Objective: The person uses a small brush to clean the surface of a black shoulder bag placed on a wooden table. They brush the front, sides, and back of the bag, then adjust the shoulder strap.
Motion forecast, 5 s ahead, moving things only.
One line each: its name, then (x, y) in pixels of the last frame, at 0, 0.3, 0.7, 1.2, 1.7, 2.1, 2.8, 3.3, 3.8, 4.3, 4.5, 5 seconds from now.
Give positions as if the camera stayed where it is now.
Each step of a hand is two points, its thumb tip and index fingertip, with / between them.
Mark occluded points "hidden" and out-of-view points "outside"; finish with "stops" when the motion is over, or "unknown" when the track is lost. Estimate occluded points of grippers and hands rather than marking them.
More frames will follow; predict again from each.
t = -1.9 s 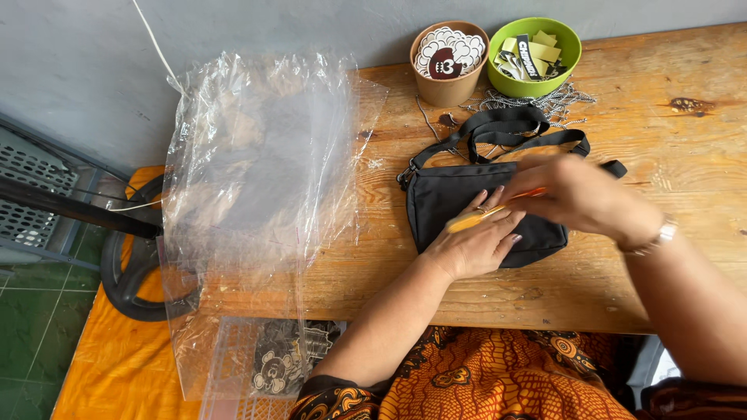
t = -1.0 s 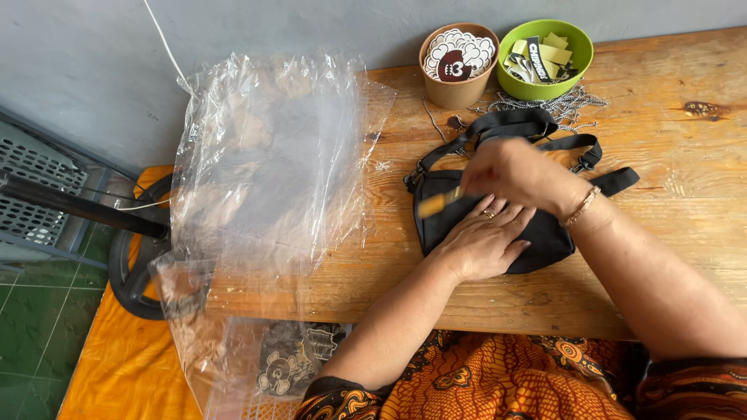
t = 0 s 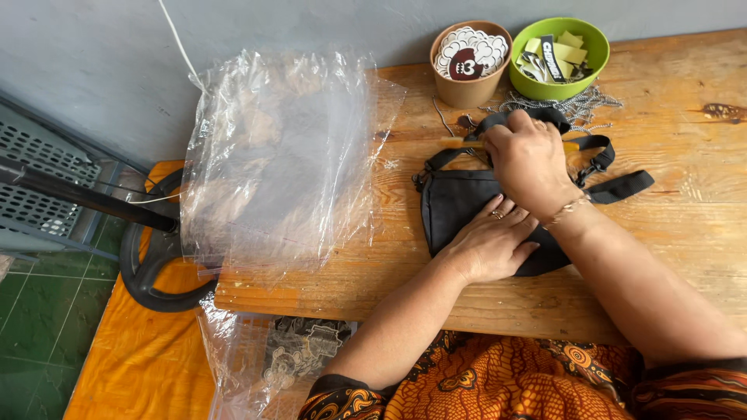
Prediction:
orange toothbrush: (504, 144) (516, 169) (557, 168) (620, 177) (619, 190) (603, 178) (602, 200) (602, 227) (621, 182) (597, 204) (535, 200) (608, 199)
left hand: (535, 245)/(543, 213) (536, 243)/(537, 216) (541, 237)/(494, 185) (542, 239)/(484, 171) (540, 241)/(483, 176) (535, 229)/(482, 172) (516, 199)/(484, 174) (515, 199)/(484, 174) (515, 200)/(484, 174) (504, 190)/(481, 169) (493, 182)/(475, 164) (488, 179)/(476, 160)
right hand: (481, 151)/(484, 150) (506, 170)/(506, 173) (557, 166)/(557, 164) (627, 179)/(628, 173) (616, 184)/(614, 189) (597, 181)/(598, 180) (603, 201)/(600, 202) (603, 229)/(599, 227) (625, 185)/(620, 178) (593, 205)/(593, 199) (526, 200)/(526, 195) (610, 202)/(610, 194)

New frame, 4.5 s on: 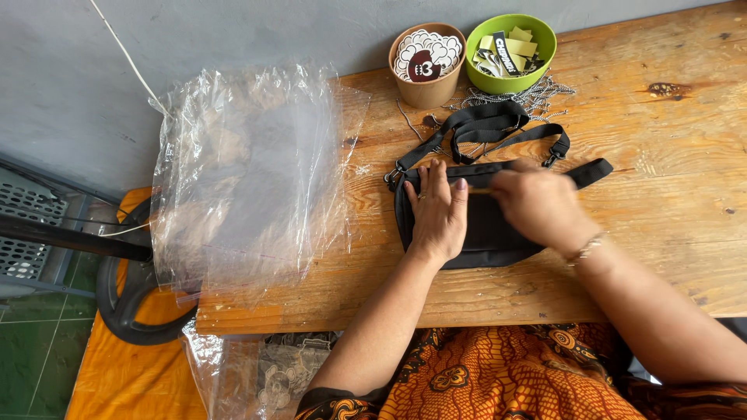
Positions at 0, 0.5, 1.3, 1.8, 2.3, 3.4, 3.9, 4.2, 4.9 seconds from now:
orange toothbrush: (504, 194) (572, 186) (570, 179) (525, 219) (528, 217) (495, 223) (567, 181) (597, 139) (588, 142)
left hand: (461, 179)/(444, 164) (455, 177)/(444, 159) (455, 177)/(438, 159) (449, 177)/(435, 159) (448, 177)/(438, 159) (452, 176)/(444, 160) (469, 179)/(449, 163) (488, 196)/(449, 169) (485, 194)/(447, 166)
right hand: (496, 194)/(496, 189) (574, 189)/(574, 181) (565, 177)/(564, 177) (530, 216)/(528, 223) (530, 220)/(522, 219) (483, 226)/(485, 229) (565, 181)/(560, 177) (597, 141)/(597, 134) (587, 143)/(595, 138)

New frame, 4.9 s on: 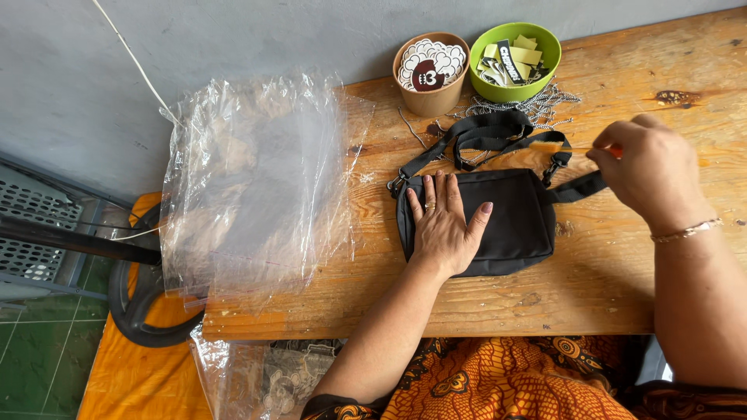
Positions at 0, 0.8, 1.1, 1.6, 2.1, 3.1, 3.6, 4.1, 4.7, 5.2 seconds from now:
black shoulder bag: (476, 222) (473, 228) (473, 224) (477, 223) (474, 231) (472, 226) (473, 229) (473, 227) (475, 214) (474, 199)
orange toothbrush: (593, 152) (536, 196) (538, 188) (451, 205) (463, 157) (514, 196) (532, 203) (579, 171) (547, 185) (580, 159)
left hand: (488, 205)/(450, 176) (492, 224)/(444, 187) (486, 236)/(511, 206) (504, 234)/(502, 219) (505, 247)/(505, 206) (499, 225)/(446, 187) (494, 226)/(451, 184) (495, 224)/(454, 180) (480, 201)/(456, 166) (460, 195)/(447, 162)
right hand: (592, 153)/(600, 148) (540, 197)/(539, 197) (538, 190)/(546, 185) (457, 207)/(452, 202) (469, 150)/(467, 151) (521, 190)/(521, 189) (536, 203)/(535, 202) (584, 172)/(587, 168) (553, 181)/(551, 181) (587, 155)/(588, 154)

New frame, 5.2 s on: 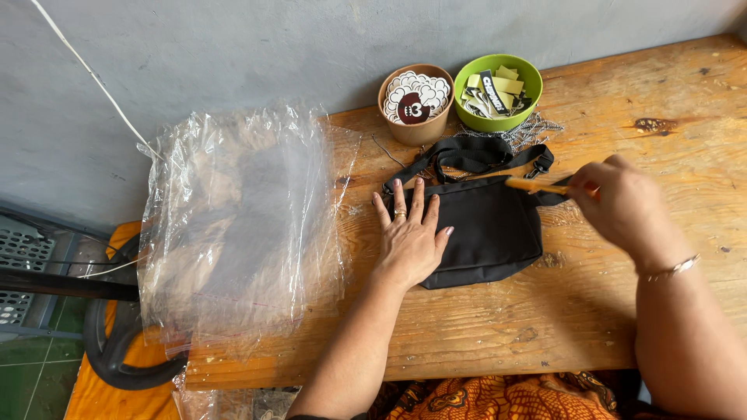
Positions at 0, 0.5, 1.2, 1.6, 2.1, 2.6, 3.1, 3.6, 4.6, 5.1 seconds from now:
orange toothbrush: (567, 190) (559, 199) (592, 203) (503, 253) (491, 253) (506, 229) (516, 204) (542, 195) (576, 182) (570, 181)
left hand: (451, 229)/(436, 195) (446, 226)/(439, 192) (442, 224)/(436, 192) (440, 214)/(434, 194) (440, 219)/(436, 194) (441, 224)/(436, 193) (443, 225)/(438, 193) (444, 226)/(435, 192) (451, 224)/(434, 192) (453, 223)/(429, 186)
right hand: (574, 187)/(575, 185) (566, 204)/(564, 195) (600, 201)/(601, 204) (502, 252)/(499, 251) (490, 252)/(491, 257) (505, 227)/(506, 228) (512, 202)/(510, 198) (548, 195)/(545, 197) (584, 183)/(581, 178) (571, 181)/(571, 178)

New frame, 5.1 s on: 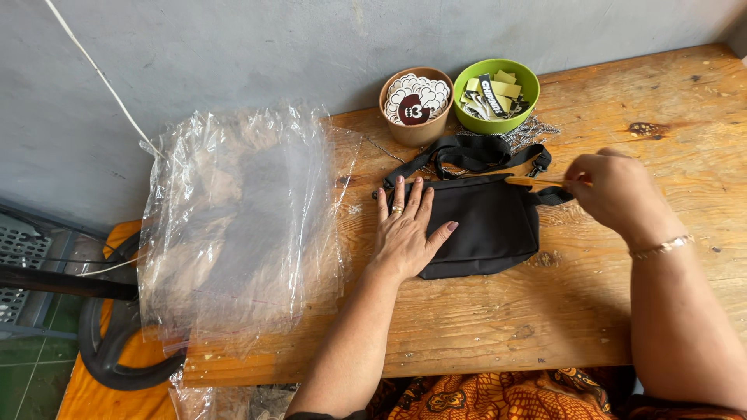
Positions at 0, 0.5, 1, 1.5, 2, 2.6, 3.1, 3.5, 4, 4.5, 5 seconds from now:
black shoulder bag: (463, 228) (462, 228) (462, 227) (458, 227) (460, 229) (475, 226) (467, 216) (483, 221) (487, 217) (537, 214) (518, 212)
orange toothbrush: (567, 183) (590, 171) (542, 188) (519, 218) (567, 177) (615, 229) (591, 220) (565, 256) stops
left hand: (453, 223)/(430, 187) (465, 245)/(429, 190) (465, 244)/(428, 190) (464, 246)/(428, 191) (463, 248)/(422, 189) (417, 209)/(393, 203) (405, 193)/(392, 177) (407, 197)/(399, 174) (405, 196)/(403, 177) (430, 204)/(427, 190) (442, 215)/(442, 177)
right hand: (568, 183)/(568, 181) (593, 178)/(593, 173) (533, 197)/(533, 195) (508, 221)/(505, 218) (561, 182)/(559, 178) (609, 231)/(605, 230) (589, 216)/(583, 205) (551, 171)/(546, 197) (544, 189)/(534, 168) (554, 230)/(593, 238) (537, 243)/(537, 221)

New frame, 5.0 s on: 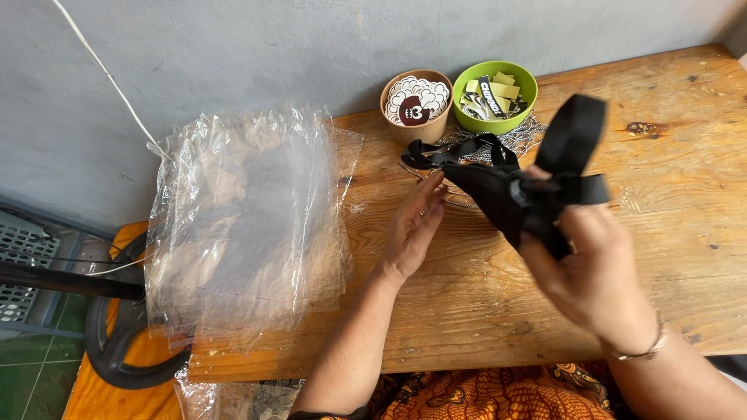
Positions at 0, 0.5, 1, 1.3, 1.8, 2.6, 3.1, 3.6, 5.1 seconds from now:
black shoulder bag: (514, 204) (465, 230) (468, 236) (473, 239) (482, 244) (486, 254) (492, 246) (494, 248) (466, 251)
left hand: (440, 209)/(441, 173) (427, 229)/(408, 182) (405, 191)/(404, 186) (396, 183)/(403, 184) (410, 183)/(419, 186) (428, 198)/(429, 184) (394, 202)/(382, 193) (466, 222)/(452, 197) (407, 204)/(406, 204)
right hand: (532, 234)/(533, 213) (444, 269)/(434, 234) (480, 203)/(474, 183) (449, 215)/(447, 178) (418, 248)/(433, 207) (473, 164)/(463, 164) (512, 147)/(503, 145) (490, 168)/(481, 170) (518, 189)/(534, 191)

